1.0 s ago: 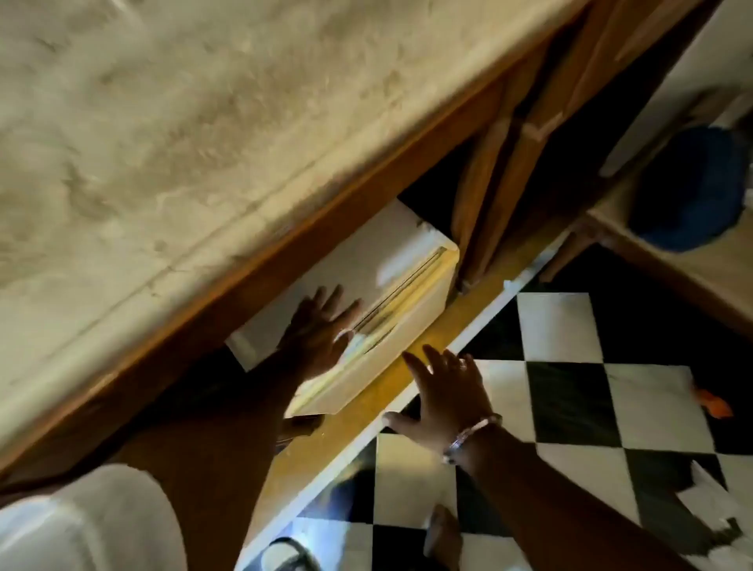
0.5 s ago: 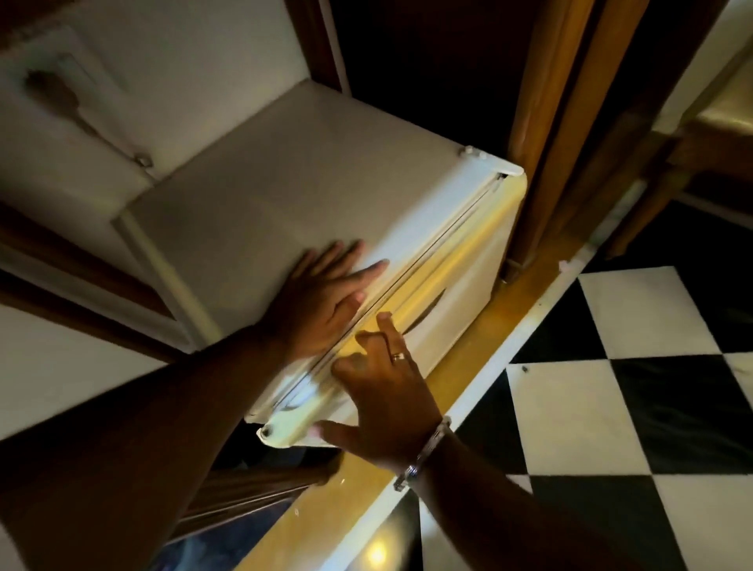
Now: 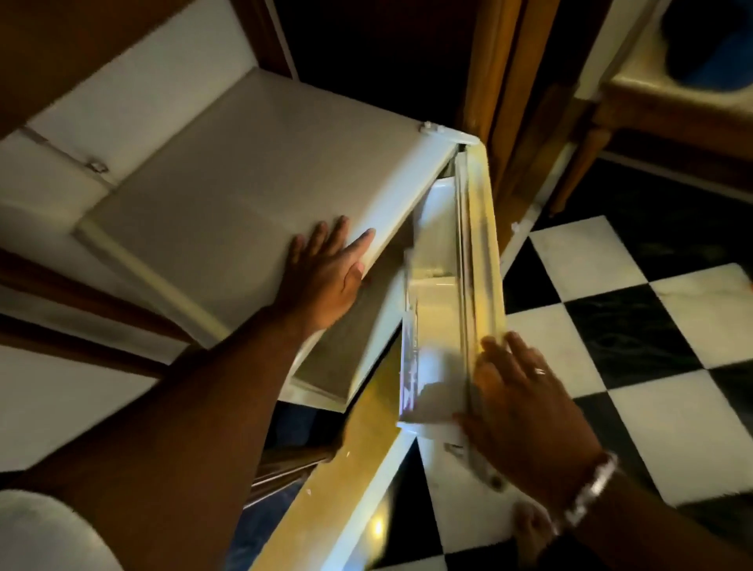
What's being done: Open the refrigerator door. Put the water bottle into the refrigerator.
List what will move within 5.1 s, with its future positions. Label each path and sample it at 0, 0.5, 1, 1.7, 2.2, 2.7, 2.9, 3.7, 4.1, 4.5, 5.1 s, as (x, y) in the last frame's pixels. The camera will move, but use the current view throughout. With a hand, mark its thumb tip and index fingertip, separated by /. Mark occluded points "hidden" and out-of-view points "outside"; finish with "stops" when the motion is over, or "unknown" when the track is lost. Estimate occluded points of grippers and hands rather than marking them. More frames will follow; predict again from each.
white mini refrigerator door: (456, 318) (588, 278) (599, 254) stops
clear water bottle with pink cap: hidden (547, 320) (547, 320) (523, 284) (478, 255) stops
clear water bottle with pink cap: hidden (344, 311) (344, 311) (344, 311) (344, 311) (344, 311) (344, 311) (375, 313) (512, 269) stops
left hand: (356, 266)/(367, 232) (418, 194)/(424, 167) (424, 192)/(433, 161) (422, 194)/(432, 161) (427, 201)/(434, 161) (428, 205)/(432, 160) (429, 206)/(433, 160) (431, 208)/(434, 159) stops
right hand: (456, 417)/(466, 378) (605, 318)/(663, 271) (589, 340)/(601, 326) (565, 307)/(566, 312) (469, 277)/(495, 253) (473, 271)/(507, 258) (435, 298)/(468, 272) (389, 320)/(385, 300) (504, 264)/(521, 257) (514, 266)/(533, 256) (488, 284)/(526, 278)

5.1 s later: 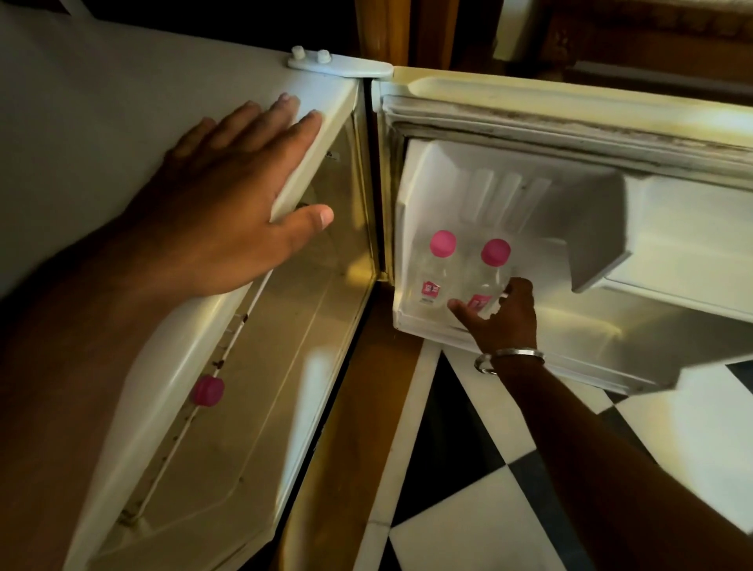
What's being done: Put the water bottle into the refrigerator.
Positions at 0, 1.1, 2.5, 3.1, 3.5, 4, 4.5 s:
clear water bottle with pink cap: (206, 392) hidden (529, 301) (531, 292) (529, 302) (533, 291) (581, 296)
right hand: (449, 303)/(497, 284) (206, 411)/(185, 399) (497, 321)/(544, 284) (489, 315)/(534, 300) (499, 331)/(536, 294) (492, 310)/(517, 326) (478, 335)/(520, 263)

